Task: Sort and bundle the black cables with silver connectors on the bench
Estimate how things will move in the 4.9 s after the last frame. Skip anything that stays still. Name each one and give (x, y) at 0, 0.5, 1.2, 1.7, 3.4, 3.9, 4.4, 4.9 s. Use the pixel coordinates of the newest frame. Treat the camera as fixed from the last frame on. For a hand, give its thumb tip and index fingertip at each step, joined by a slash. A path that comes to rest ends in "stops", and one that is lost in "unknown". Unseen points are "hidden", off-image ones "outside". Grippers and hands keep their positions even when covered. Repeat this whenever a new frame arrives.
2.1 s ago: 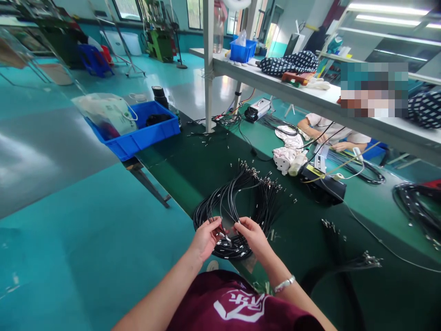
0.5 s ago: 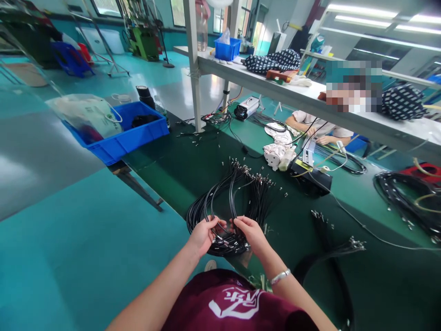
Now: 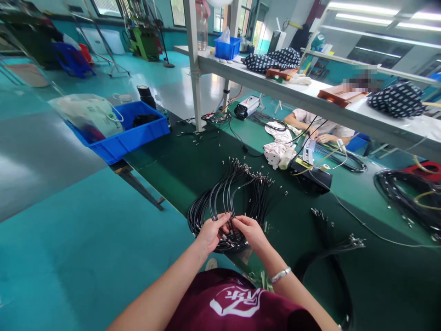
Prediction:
small bunch of black cables with silver connectors: (220, 211) (220, 213) (215, 219) (227, 223) (209, 183) (265, 239) (269, 241) (292, 228)
left hand: (231, 214)/(231, 218) (227, 213)/(227, 216) (215, 204)/(217, 209) (208, 202)/(208, 202) unknown
right hand: (233, 220)/(230, 222) (233, 222)/(230, 226) (255, 236)/(245, 256) (261, 220)/(261, 218) (285, 178)/(275, 173) (278, 212)/(266, 209) (278, 230)/(262, 228) (276, 238)/(270, 235)

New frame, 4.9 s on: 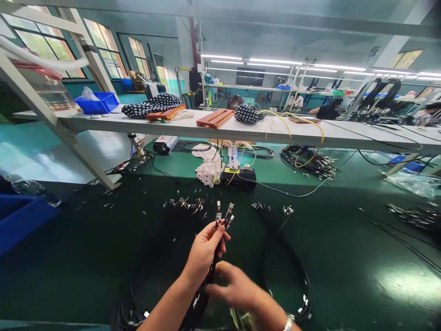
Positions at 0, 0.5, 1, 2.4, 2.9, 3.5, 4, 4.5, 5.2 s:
small bunch of black cables with silver connectors: (212, 267) (227, 281) (221, 275) (216, 269) (217, 274) (215, 285) (220, 286) (216, 284) (216, 294)
left hand: (226, 226)/(229, 225) (238, 237)/(237, 235) (232, 235)/(231, 234) (232, 234)/(229, 239) (231, 235)/(233, 240) (223, 242)/(223, 238) (230, 249)/(230, 246) (218, 234)/(221, 230) (224, 261)/(226, 255)
right hand: (208, 286)/(209, 280) (246, 229)/(237, 232) (239, 218)/(231, 220) (235, 221)/(232, 222) (235, 227)/(232, 220) (237, 228)/(234, 228) (238, 226)/(233, 222) (236, 228)/(232, 228) (234, 233)/(231, 235)

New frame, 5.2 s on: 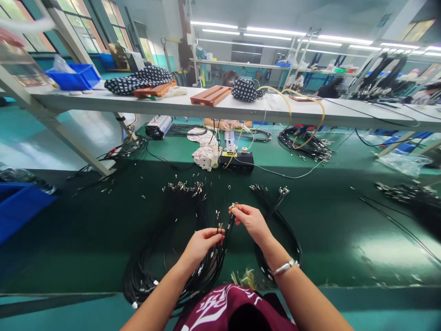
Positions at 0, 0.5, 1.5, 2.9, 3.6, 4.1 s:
small bunch of black cables with silver connectors: (216, 262) (217, 259) (216, 258) (149, 300) (189, 251) (178, 246)
left hand: (223, 234)/(224, 230) (227, 220)/(224, 217) (225, 228)/(227, 226) (96, 236)/(103, 220) (182, 188)/(181, 191) (182, 207)/(184, 200)
right hand: (232, 209)/(229, 212) (228, 213)/(225, 215) (229, 210)/(226, 205) (121, 175)/(136, 184) (170, 165)/(177, 169) (168, 157)/(183, 166)

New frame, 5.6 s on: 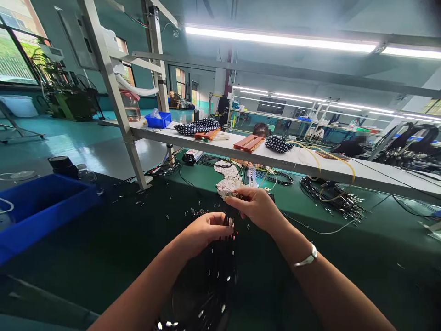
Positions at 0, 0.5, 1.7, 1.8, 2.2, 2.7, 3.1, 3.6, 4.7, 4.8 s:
small bunch of black cables with silver connectors: (222, 271) (237, 292) (233, 288) (233, 286) (235, 286) (228, 275) (235, 274) (234, 278) (225, 290) (222, 290)
left hand: (234, 232)/(236, 228) (247, 221)/(251, 226) (238, 211)/(239, 210) (236, 206)/(237, 208) (242, 205)/(240, 205) (234, 190)/(232, 192) (229, 191)/(232, 194) (237, 203)/(238, 206) (245, 264)/(246, 256) (244, 257)/(244, 258)
right hand: (227, 199)/(233, 207) (233, 211)/(235, 218) (235, 226)/(227, 229) (244, 221)/(234, 223) (234, 217)/(231, 215) (233, 231)/(234, 235) (262, 222)/(252, 223) (245, 233)/(235, 228) (241, 213)/(231, 220) (238, 212)/(229, 218)

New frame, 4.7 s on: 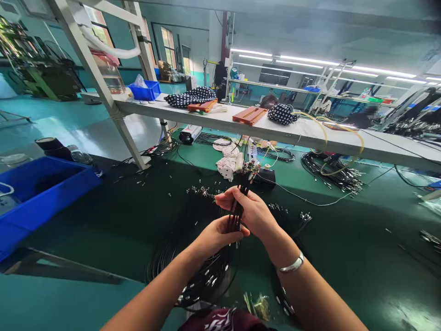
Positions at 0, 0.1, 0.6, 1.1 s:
small bunch of black cables with silver connectors: (224, 257) (221, 258) (219, 240) (223, 273)
left hand: (243, 234)/(244, 228) (242, 229)/(242, 229) (222, 245)/(222, 233) (242, 272)/(241, 259)
right hand: (239, 187)/(228, 194) (235, 186)/(226, 193) (233, 169)/(228, 174) (241, 201)/(235, 205)

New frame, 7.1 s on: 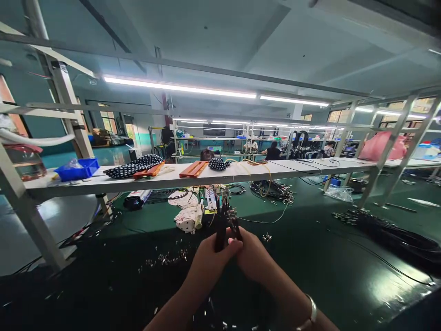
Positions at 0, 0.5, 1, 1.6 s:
small bunch of black cables with silver connectors: (231, 308) (230, 328) outside outside
left hand: (238, 242)/(236, 236) (225, 235)/(218, 247) (225, 246)/(222, 255) (238, 260)/(232, 267)
right hand: (232, 242)/(225, 238) (238, 270)/(232, 260) (243, 264)/(233, 258) (240, 259)/(233, 256)

